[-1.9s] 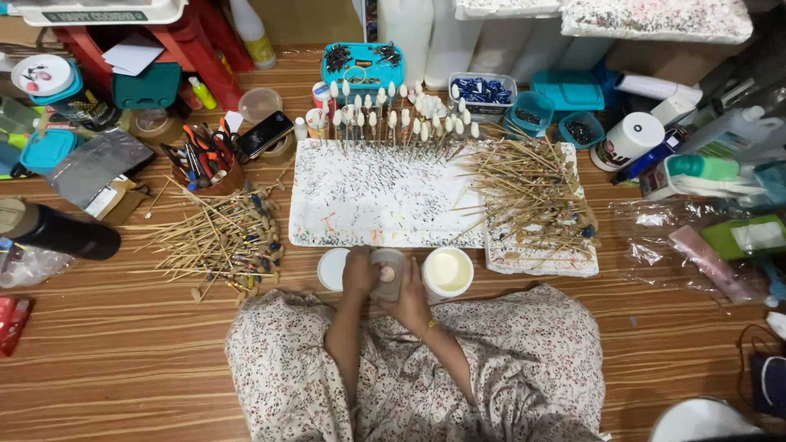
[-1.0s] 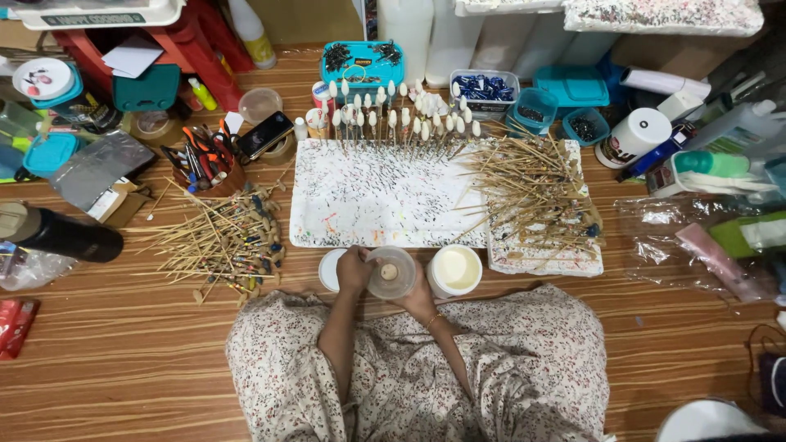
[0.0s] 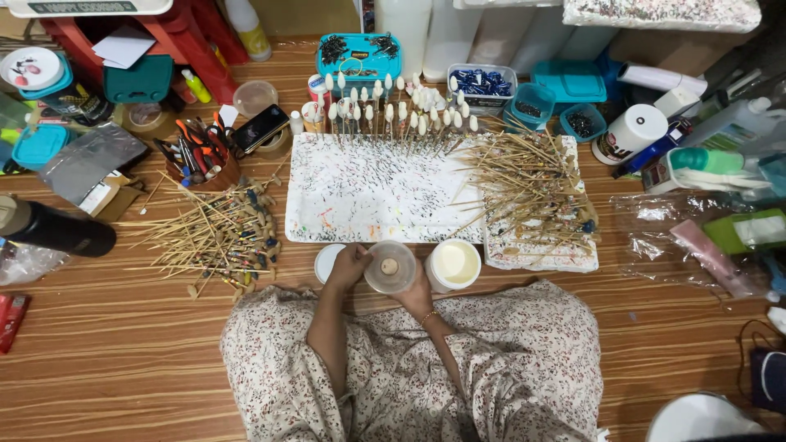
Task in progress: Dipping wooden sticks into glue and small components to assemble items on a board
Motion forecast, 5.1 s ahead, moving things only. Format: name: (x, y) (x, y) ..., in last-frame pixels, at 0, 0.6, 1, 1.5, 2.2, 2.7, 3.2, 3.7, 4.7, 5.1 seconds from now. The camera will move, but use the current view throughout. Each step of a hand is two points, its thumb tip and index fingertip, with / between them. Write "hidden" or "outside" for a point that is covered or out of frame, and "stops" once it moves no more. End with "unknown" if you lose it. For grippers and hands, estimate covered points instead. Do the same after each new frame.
clear round lid with tan center: (389, 266) (391, 266) (395, 265) (397, 265) (306, 233) (286, 232) (277, 236) (293, 230) stops
white round lid: (328, 264) (328, 264) (328, 264) (328, 264) (328, 264) (328, 264) (328, 264) (343, 266) (386, 275) (390, 272)
left hand: (372, 256)/(366, 258) (375, 255)/(372, 258) (393, 241)/(381, 243) (396, 243)/(388, 243) (321, 236)/(316, 235) (296, 238)/(293, 238) (282, 244)/(281, 243) (322, 260)/(320, 260) (373, 299)/(375, 286) (380, 299)/(376, 298)

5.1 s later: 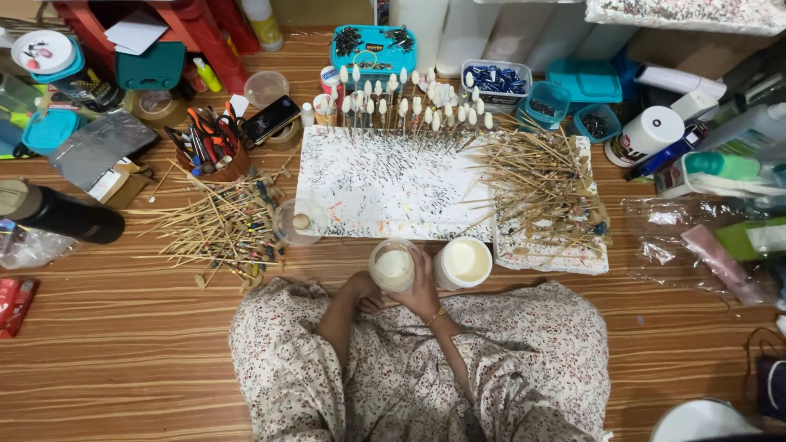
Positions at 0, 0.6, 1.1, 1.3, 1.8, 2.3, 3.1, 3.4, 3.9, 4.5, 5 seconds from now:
left hand: (385, 294)/(381, 293) (378, 282)/(374, 286) (370, 278)/(369, 284) (358, 270)/(359, 276) (405, 227)/(407, 222) (539, 216)/(537, 210) (550, 190)/(551, 188) (563, 201)/(571, 194) (533, 197)/(530, 199) (550, 195)/(549, 197) (534, 212)/(533, 215)
right hand: (382, 291)/(408, 246) (386, 289)/(409, 249) (397, 293)/(414, 252) (413, 288)/(415, 253) (478, 253)/(479, 236) (571, 245)/(574, 240) (565, 246)/(571, 239) (562, 246)/(569, 240) (565, 247)/(571, 241) (565, 246)/(571, 240) (579, 239)/(584, 233)

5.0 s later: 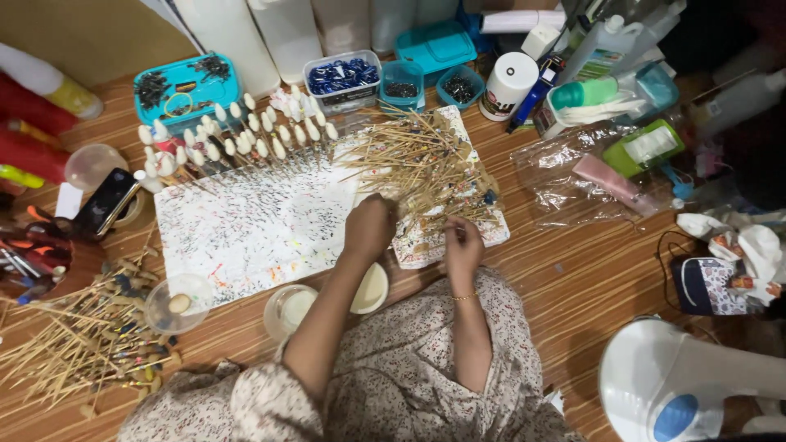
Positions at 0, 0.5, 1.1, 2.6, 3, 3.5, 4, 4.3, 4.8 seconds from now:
wooden stick with oval tip: hidden (377, 284) (354, 312) (336, 262) (333, 260) (319, 258) (289, 267) (267, 271) (264, 274)
left hand: (392, 217)/(393, 218) (339, 307)/(350, 293) (330, 340)/(340, 333) (321, 287)/(322, 275) (320, 285)/(320, 274) (306, 283)/(304, 273) (280, 296)/(278, 286) (259, 301)/(257, 292) (256, 305)/(252, 296)
right hand: (445, 226)/(447, 219) (407, 273)/(395, 255) (375, 290)/(362, 283) (398, 280)/(395, 279) (421, 270)/(418, 266) (348, 327)/(377, 261) (342, 308)/(369, 257) (347, 306)/(371, 253) (342, 315)/(366, 253)

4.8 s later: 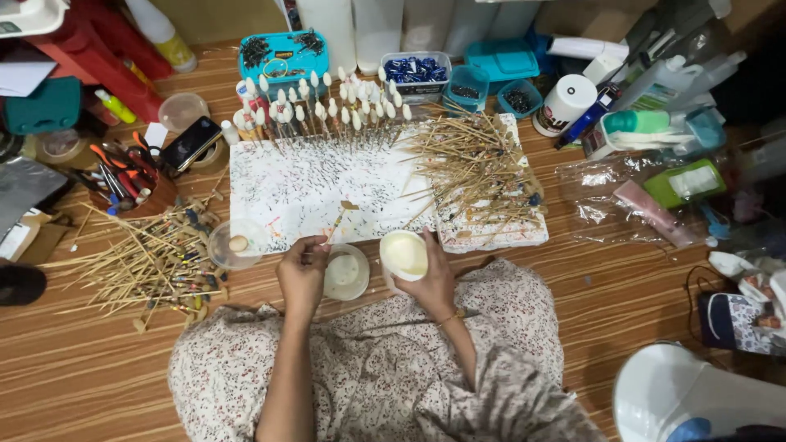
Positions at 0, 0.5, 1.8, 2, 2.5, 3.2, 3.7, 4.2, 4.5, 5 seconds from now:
wooden stick with oval tip: (336, 223) (336, 222) (335, 224) (333, 224) (334, 227) (337, 228) (379, 247) hidden hidden hidden
left hand: (325, 249)/(323, 240) (322, 251)/(321, 242) (321, 251)/(320, 242) (319, 252)/(317, 243) (320, 255)/(319, 247) (323, 255)/(322, 247) (361, 260)/(366, 254) (388, 247)/(393, 247) (397, 242)/(399, 247) (404, 245)/(405, 248)
right hand: (393, 277)/(425, 225) (393, 274)/(425, 223) (399, 272)/(425, 226) (403, 271)/(432, 228) (397, 275)/(425, 228) (395, 271)/(431, 223) (397, 284)/(424, 244) (426, 284)/(422, 264) (435, 276)/(430, 263) (431, 270)/(432, 261)

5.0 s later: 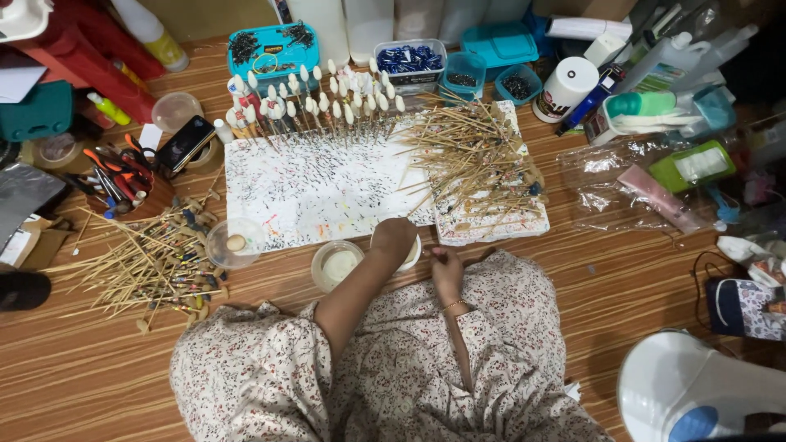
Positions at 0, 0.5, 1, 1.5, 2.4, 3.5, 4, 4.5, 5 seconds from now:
left hand: (398, 236)/(400, 239) (378, 255)/(379, 250) (370, 264)/(368, 259) (394, 237)/(397, 238) (399, 239)/(401, 242) (377, 252)/(380, 245) (363, 267)/(365, 260) (365, 273)/(364, 272) (369, 273)/(368, 275)

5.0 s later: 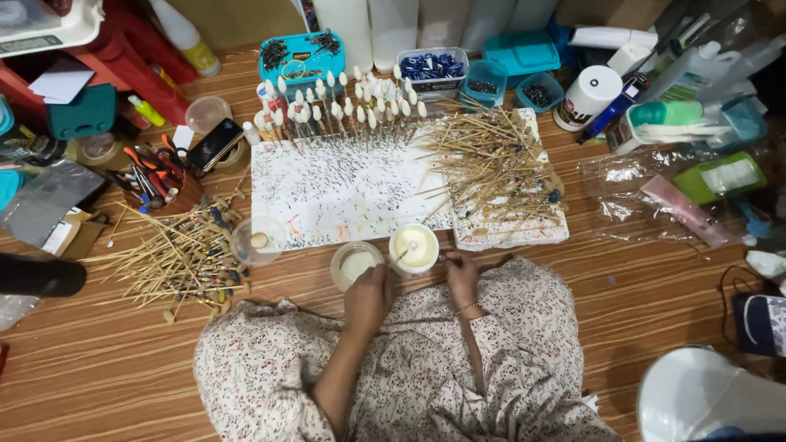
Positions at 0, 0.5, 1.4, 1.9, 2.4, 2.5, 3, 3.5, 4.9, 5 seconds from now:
wooden stick with oval tip: (402, 255) (403, 257) (405, 252) (402, 253) (387, 294) (371, 286) hidden hidden (341, 277) (339, 280)
left hand: (386, 274)/(385, 276) (390, 277)/(387, 273) (389, 274)/(392, 262) (380, 276)/(381, 267) (350, 295)/(360, 296) (344, 284)/(343, 290) (377, 266)/(373, 266) (371, 264)/(370, 271) (323, 295)/(325, 288) (322, 296)/(323, 290)

